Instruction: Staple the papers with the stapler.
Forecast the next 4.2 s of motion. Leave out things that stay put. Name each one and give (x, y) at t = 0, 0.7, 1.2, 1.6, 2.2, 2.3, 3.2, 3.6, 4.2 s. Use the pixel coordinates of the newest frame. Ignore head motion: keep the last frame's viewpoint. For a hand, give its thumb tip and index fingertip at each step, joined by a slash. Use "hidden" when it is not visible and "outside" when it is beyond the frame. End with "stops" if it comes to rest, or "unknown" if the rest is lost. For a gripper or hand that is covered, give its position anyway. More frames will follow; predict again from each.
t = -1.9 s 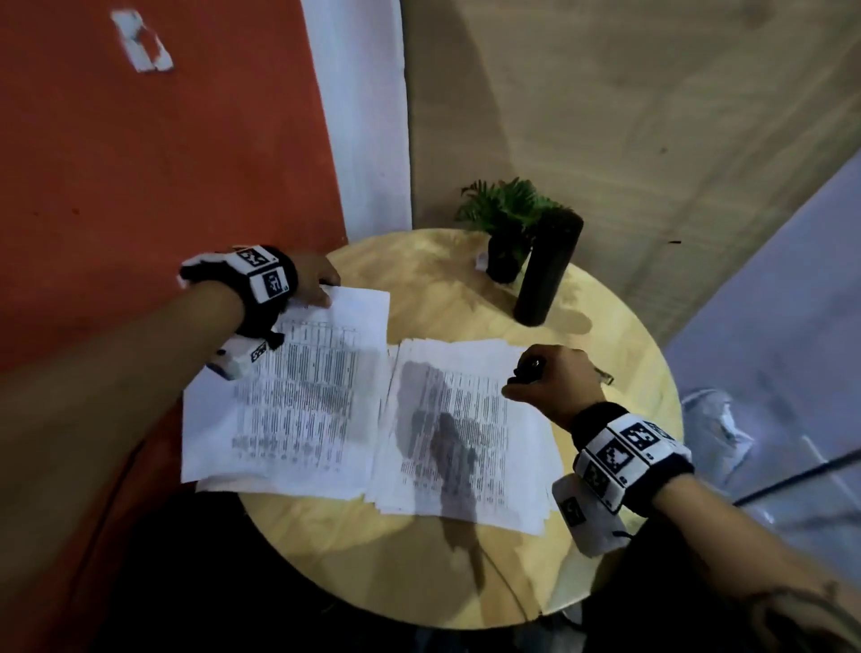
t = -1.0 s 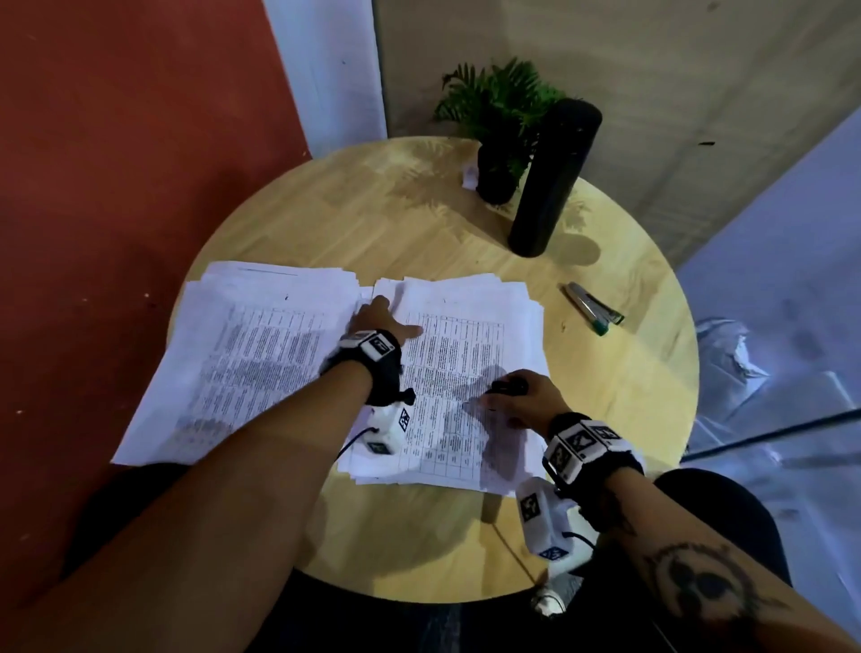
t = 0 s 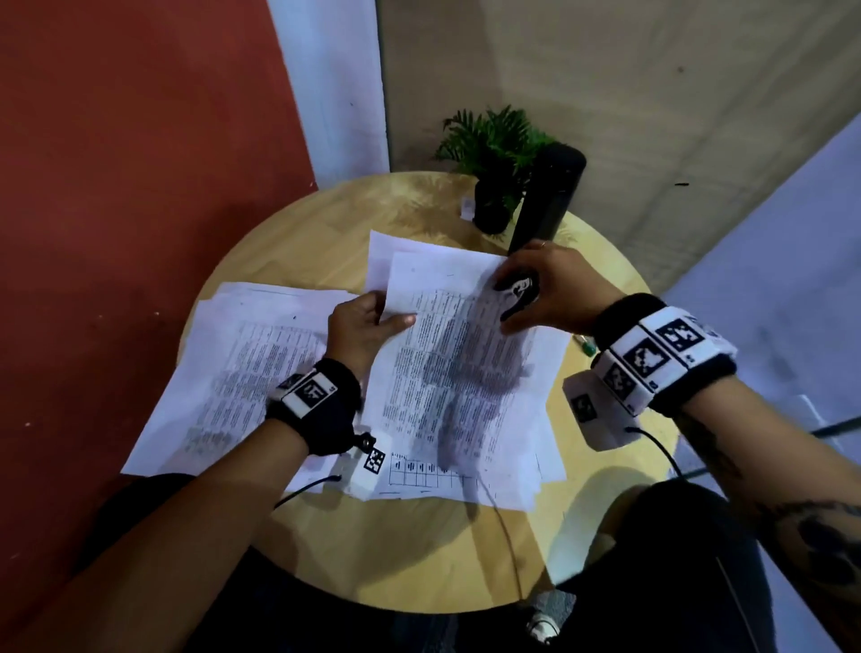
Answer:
black staple remover: (519, 292) (600, 178) outside hidden hidden hidden hidden hidden outside
printed paper set: (455, 366) (477, 271) (536, 175) hidden hidden hidden hidden hidden hidden
left hand: (412, 321)/(407, 300) (429, 134)/(368, 110) outside outside unknown
right hand: (501, 330)/(495, 285) (535, 256)/(534, 164) (598, 128)/outside (599, 106)/outside unknown

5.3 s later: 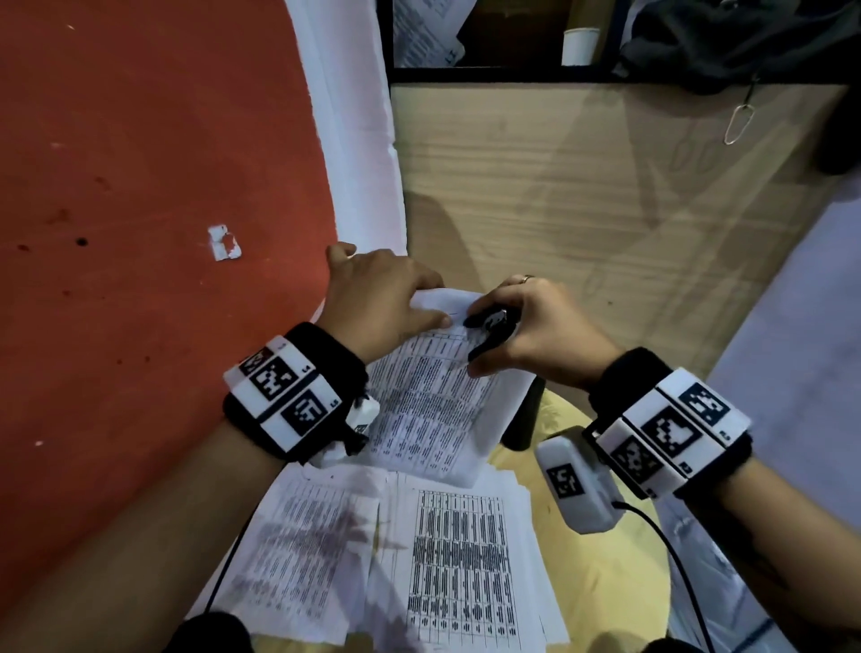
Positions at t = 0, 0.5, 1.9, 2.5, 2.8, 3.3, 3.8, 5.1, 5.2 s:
black staple remover: (494, 327) (488, 315) (499, 300) (514, 287) (514, 277) (525, 269) (516, 331) (506, 453) (501, 489)
printed paper set: (430, 390) (453, 417) (465, 413) (465, 399) (473, 392) (462, 383) (438, 386) (313, 453) (304, 492)
left hand: (463, 307)/(446, 285) (476, 307)/(446, 323) (474, 300)/(476, 298) (488, 291)/(483, 295) (502, 287)/(496, 260) (486, 284)/(466, 291) (446, 283)/(452, 285) (277, 432)/(266, 416) (268, 466)/(259, 453)
right hand: (461, 371)/(460, 320) (473, 333)/(469, 283) (464, 318)/(472, 281) (461, 296)/(485, 275) (459, 287)/(487, 273) (467, 276)/(494, 268) (475, 347)/(497, 323) (490, 452)/(494, 442) (484, 491)/(488, 484)

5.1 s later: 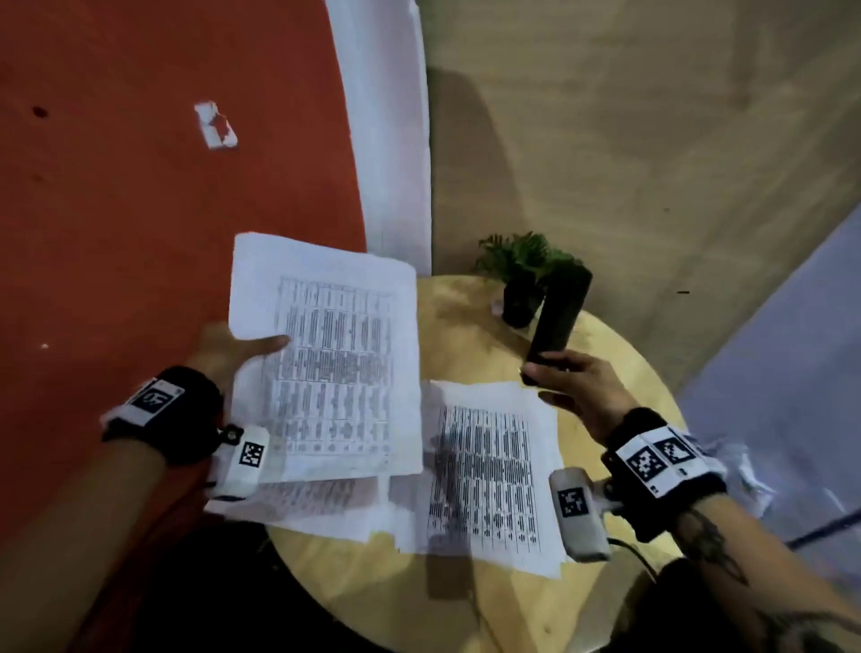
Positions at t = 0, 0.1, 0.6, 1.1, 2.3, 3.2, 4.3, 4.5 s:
black staple remover: (543, 369) (533, 407) (522, 481) (525, 479) (523, 480) (571, 328) (579, 185) (580, 189)
printed paper set: (330, 364) (325, 400) (325, 444) (325, 452) stops
printed paper set: (484, 474) (484, 474) (484, 474) (484, 474) (478, 471) (515, 389) (588, 389) (587, 410)
left hand: (287, 340)/(276, 323) (282, 375)/(273, 361) (293, 410)/(263, 401) (458, 418)/(424, 380) (458, 435)/(419, 429) (469, 387)/(467, 374) (532, 182)/(532, 132) (542, 179)/(544, 130)
right hand: (525, 368)/(530, 357) (514, 408)/(519, 401) (510, 463)/(515, 491) (518, 462)/(515, 484) (514, 455)/(513, 481) (541, 362)/(542, 315) (547, 220)/(542, 131) (545, 228)/(544, 142)

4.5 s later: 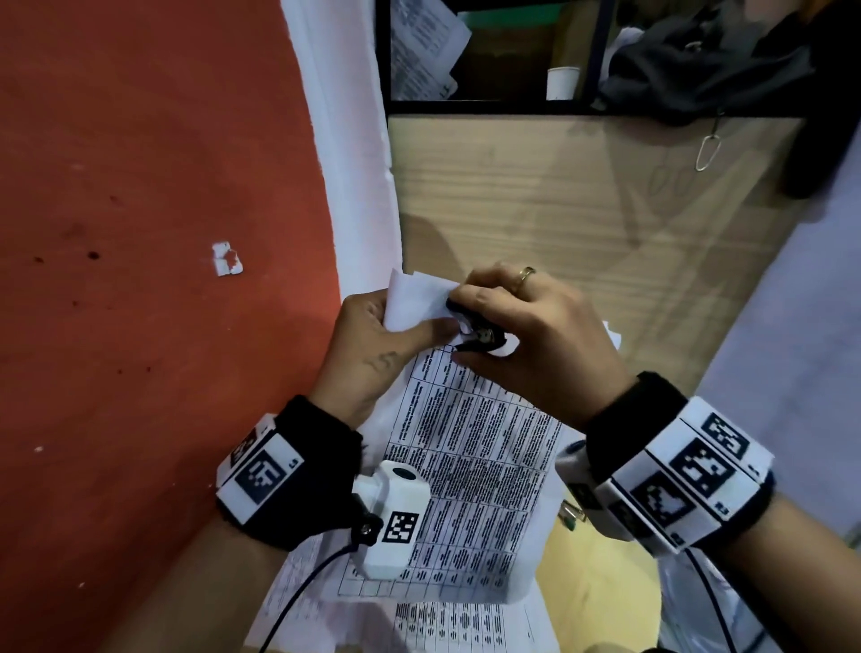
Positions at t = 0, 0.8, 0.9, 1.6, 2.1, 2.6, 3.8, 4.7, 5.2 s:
black staple remover: (478, 329) (474, 328) (472, 328) (485, 325) (500, 365) (499, 334) (492, 324) (485, 326) (495, 312)
printed paper set: (464, 455) (452, 458) (449, 456) (456, 406) (444, 408) (419, 385) (461, 434) (460, 438) (455, 419)
left hand: (457, 322)/(454, 296) (452, 324)/(451, 298) (449, 326)/(448, 299) (467, 301)/(434, 316) (425, 307)/(417, 290) (424, 320)/(410, 300) (495, 320)/(470, 322) (483, 329)/(458, 328) (464, 316)/(469, 316)
right hand: (459, 351)/(454, 303) (445, 339)/(455, 314) (444, 337)/(453, 311) (451, 328)/(470, 312) (470, 379)/(491, 359) (467, 373)/(469, 335) (471, 344)/(470, 295) (466, 340)/(471, 309) (460, 331)/(471, 299)

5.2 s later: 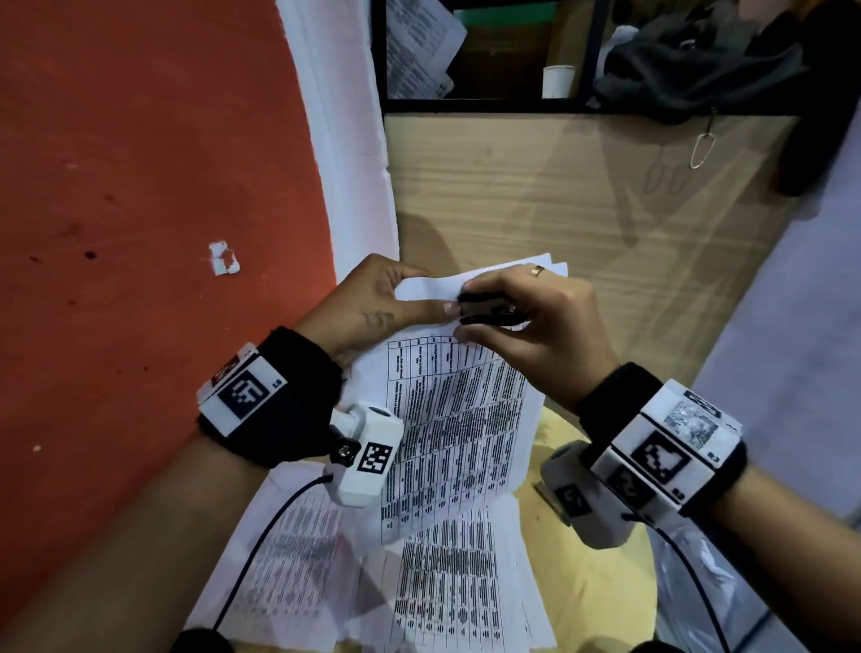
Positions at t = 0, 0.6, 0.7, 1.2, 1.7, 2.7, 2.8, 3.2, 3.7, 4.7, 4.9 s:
black staple remover: (490, 310) (512, 339) (513, 356) (506, 365) (548, 350) (487, 577) (485, 589) (489, 597) (489, 596) (496, 581) (510, 496)
printed paper set: (451, 415) (434, 404) (432, 408) (431, 389) (464, 362) (298, 535) stops
printed paper set: (444, 586) (444, 586) (444, 586) (444, 586) (444, 586) (444, 586) (444, 586) (444, 586) (444, 586) (468, 462) (464, 452)
left hand: (459, 314)/(464, 313) (443, 306)/(428, 303) (442, 312)/(430, 310) (411, 317)/(410, 318) (370, 319)/(366, 335) (255, 520)/(243, 514) (252, 519)/(235, 512) (372, 483)/(359, 468) (420, 507)/(403, 504) (418, 523)/(402, 525) (418, 497)/(412, 490)
right hand: (455, 329)/(465, 297) (479, 350)/(495, 335) (478, 369)/(494, 354) (497, 377)/(493, 352) (578, 367)/(547, 334) (475, 566)/(479, 582) (471, 578)/(477, 598) (478, 576)/(476, 605) (477, 577)/(486, 598) (486, 563)/(486, 579) (484, 500)/(495, 497)

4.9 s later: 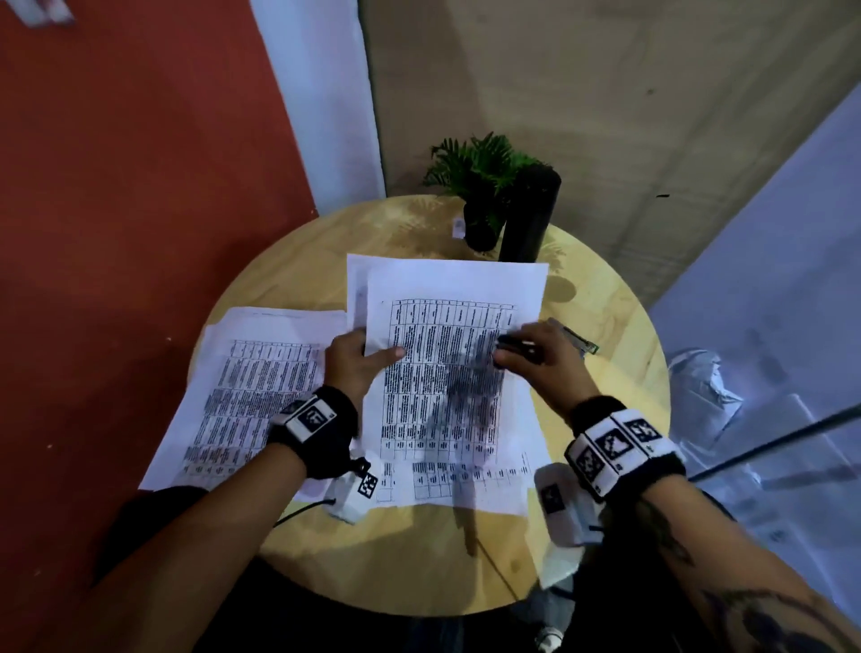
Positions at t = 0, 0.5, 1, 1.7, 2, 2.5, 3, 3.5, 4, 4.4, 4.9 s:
black staple remover: (518, 347) (520, 235) outside outside outside outside outside outside outside outside (501, 164)
printed paper set: (441, 366) (446, 314) (449, 226) (435, 207) (462, 222) (496, 248) (503, 276) (517, 287) (499, 260) (463, 200) (399, 201)
left hand: (402, 351)/(394, 343) (388, 303)/(365, 287) (393, 18)/outside outside outside outside outside outside outside outside (383, 7)/(331, 4)
right hand: (484, 356)/(498, 348) (486, 270)/(484, 215) unknown

